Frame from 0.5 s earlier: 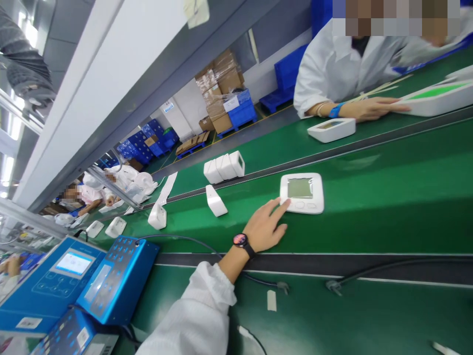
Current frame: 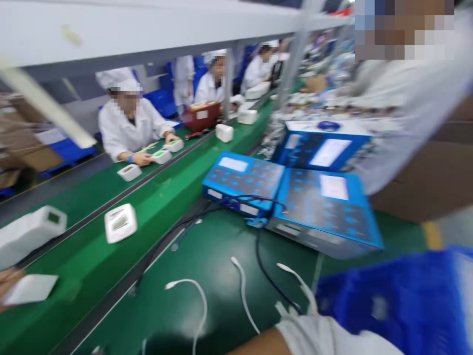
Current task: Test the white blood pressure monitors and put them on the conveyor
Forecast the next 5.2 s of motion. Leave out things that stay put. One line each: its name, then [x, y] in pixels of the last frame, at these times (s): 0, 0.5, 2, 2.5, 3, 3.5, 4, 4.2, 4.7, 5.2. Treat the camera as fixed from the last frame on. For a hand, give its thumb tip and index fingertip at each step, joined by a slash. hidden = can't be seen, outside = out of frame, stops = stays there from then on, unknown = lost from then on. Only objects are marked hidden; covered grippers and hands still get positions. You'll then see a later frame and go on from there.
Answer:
white blood pressure monitor: [70, 341] [193, 274] [271, 275] [289, 270] [306, 265] [270, 253] [273, 259] [279, 259] [272, 269] [272, 267]
white USB cable: [302, 283] [295, 286] [295, 321] hidden hidden hidden hidden hidden [328, 304] [328, 304]
white USB cable: [243, 294] [243, 294] [243, 294] [243, 294] [243, 294] [243, 294] [243, 294] [243, 294] [243, 294] [207, 294]
black air hose with white connector: [260, 261] [260, 261] [260, 261] [260, 261] [256, 244] [246, 232] [246, 239] [255, 236] [234, 256] [234, 256]

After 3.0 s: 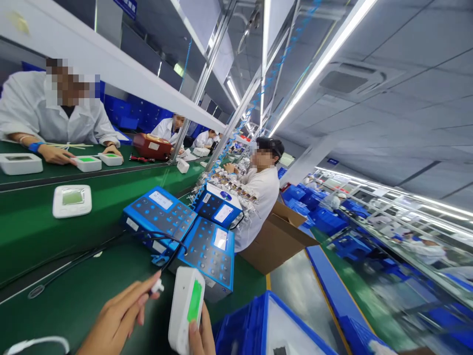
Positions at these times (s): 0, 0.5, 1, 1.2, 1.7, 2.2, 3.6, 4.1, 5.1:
white blood pressure monitor: [187, 309] [162, 296] [163, 304] [168, 303] [159, 316] [160, 312] [162, 320] stops
white USB cable: [48, 340] [48, 340] [48, 340] [48, 340] [48, 340] outside outside outside outside
black air hose with white connector: [154, 286] [148, 272] [146, 279] [154, 276] [123, 301] stops
left hand: [144, 294]/[157, 273] [137, 289]/[148, 269] [135, 300]/[150, 278] [146, 296]/[159, 276] outside/[108, 344] outside outside [46, 318]/[53, 289] [53, 329]/[73, 286]
right hand: [196, 316]/[194, 291] [161, 312]/[180, 283] [160, 321]/[182, 290] [167, 317]/[183, 289] [168, 330]/[179, 296] [164, 334]/[169, 306] outside outside outside/[96, 327]

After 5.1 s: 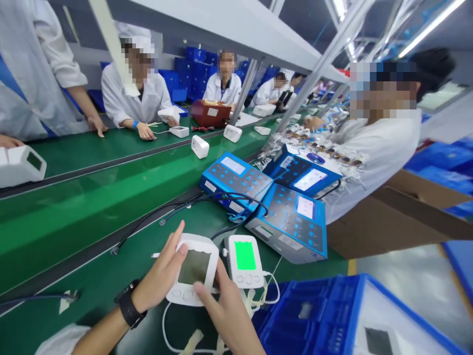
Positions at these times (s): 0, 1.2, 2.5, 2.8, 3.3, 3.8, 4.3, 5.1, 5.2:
white blood pressure monitor: [193, 269] [199, 248] [194, 247] [193, 237] [191, 224] [194, 230] stops
white blood pressure monitor: hidden outside outside outside [50, 243] [123, 284] [113, 281] [111, 275] [111, 269]
white USB cable: [164, 323] [217, 280] stops
white USB cable: hidden hidden hidden [185, 280] [185, 280] [166, 304] [169, 292] [153, 351] [152, 325]
black air hose with gray connector: [188, 204] [187, 214] [190, 212] [203, 198] stops
left hand: [187, 243]/[184, 222] [175, 238]/[179, 232] [164, 253]/[180, 234] [8, 224]/[55, 212] [40, 248]/[40, 231] [116, 262]/[123, 255] [111, 258]/[123, 256] [119, 253]/[131, 235] [115, 249]/[138, 234]
right hand: [197, 281]/[204, 250] [192, 258]/[207, 235] [189, 261]/[205, 233] unknown

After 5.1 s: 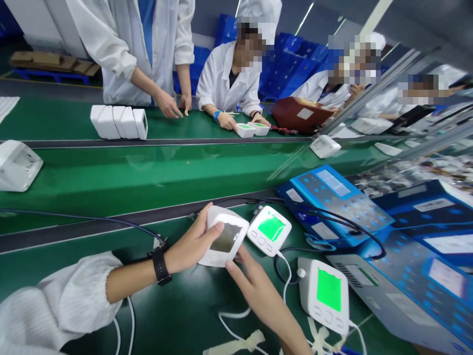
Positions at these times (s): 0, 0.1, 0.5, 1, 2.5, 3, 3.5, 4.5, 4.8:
white blood pressure monitor: [223, 237] [232, 232] [230, 230] [226, 233] [230, 232] [227, 228] [227, 228] [233, 233] [233, 233]
white blood pressure monitor: [19, 166] [19, 166] [19, 166] [19, 166] [19, 166] [87, 191] [118, 202] [57, 258] [85, 249]
white USB cable: [224, 317] [233, 288] stops
white USB cable: [116, 283] [116, 283] [116, 283] [116, 283] [116, 283] [116, 283] [116, 283] [123, 330] [131, 320]
black air hose with gray connector: [222, 201] [222, 201] [217, 201] [229, 194] [233, 193] stops
left hand: [224, 220]/[220, 207] [224, 215]/[233, 209] [193, 217]/[199, 209] [211, 217]/[214, 207] [188, 216]/[209, 209] unknown
right hand: [224, 258]/[223, 236] [227, 250]/[230, 225] [234, 244]/[231, 227] [228, 245]/[226, 230] [233, 246]/[243, 229] [230, 242]/[245, 221] [232, 241]/[247, 222] [129, 268]/[129, 279] [133, 267]/[135, 281]

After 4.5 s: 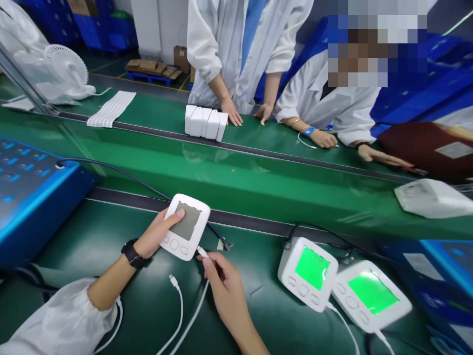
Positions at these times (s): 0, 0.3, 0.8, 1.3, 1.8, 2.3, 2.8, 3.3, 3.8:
white blood pressure monitor: [184, 226] [191, 230] [190, 232] [226, 245] [235, 238] [211, 245] [217, 245] [214, 239] [214, 231]
white USB cable: [197, 311] [207, 305] [207, 323] [237, 315] stops
black air hose with gray connector: [137, 180] [137, 180] [137, 180] [137, 180] [174, 196] [184, 195] [186, 196] [183, 199] [169, 216]
left hand: [188, 209]/[189, 213] [192, 212]/[191, 211] [195, 218]/[193, 214] [211, 237]/[212, 225] [197, 220]/[199, 209] [194, 224]/[196, 204] [193, 229]/[202, 211] [194, 228]/[203, 210] [205, 232]/[205, 208]
right hand: [206, 255]/[199, 264] [208, 256]/[204, 269] [203, 259]/[199, 273] [237, 260]/[239, 226] [261, 255]/[239, 222] [208, 262]/[240, 227] [213, 258]/[241, 226] [209, 253]/[247, 229] [211, 252]/[245, 226]

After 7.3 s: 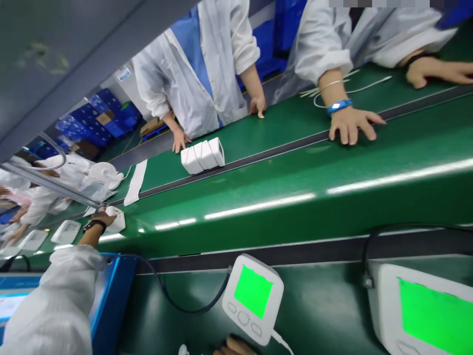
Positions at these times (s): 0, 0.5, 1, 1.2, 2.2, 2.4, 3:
white blood pressure monitor: hidden [147, 240] outside outside outside outside outside

